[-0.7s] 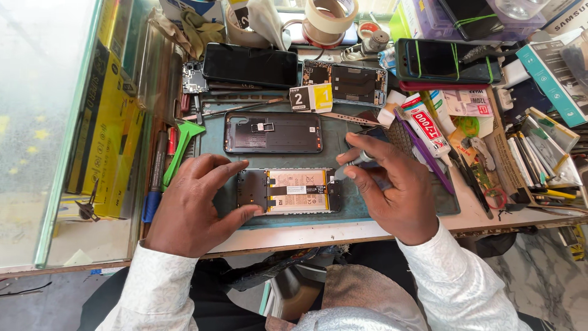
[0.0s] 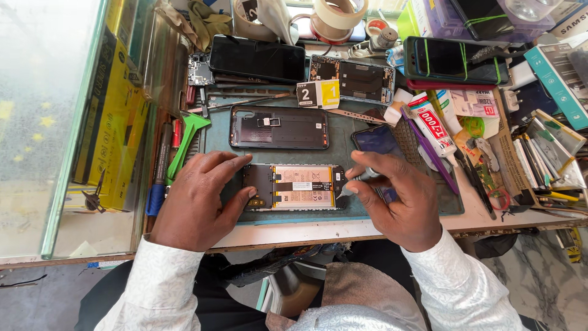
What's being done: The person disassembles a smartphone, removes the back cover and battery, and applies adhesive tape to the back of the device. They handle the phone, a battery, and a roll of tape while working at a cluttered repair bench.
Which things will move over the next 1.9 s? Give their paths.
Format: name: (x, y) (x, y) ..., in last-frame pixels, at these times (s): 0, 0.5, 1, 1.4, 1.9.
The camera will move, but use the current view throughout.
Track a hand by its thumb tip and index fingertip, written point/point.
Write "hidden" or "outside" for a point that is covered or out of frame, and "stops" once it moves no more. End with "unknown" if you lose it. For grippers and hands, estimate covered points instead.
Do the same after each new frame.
small grey precision screwdriver: (359, 180) (362, 189) (358, 196) (358, 192) (359, 188)
right hand: (351, 187)/(359, 152) (352, 199)/(358, 167) (341, 207)/(354, 181) (343, 204)/(348, 172) (356, 195)/(351, 167)

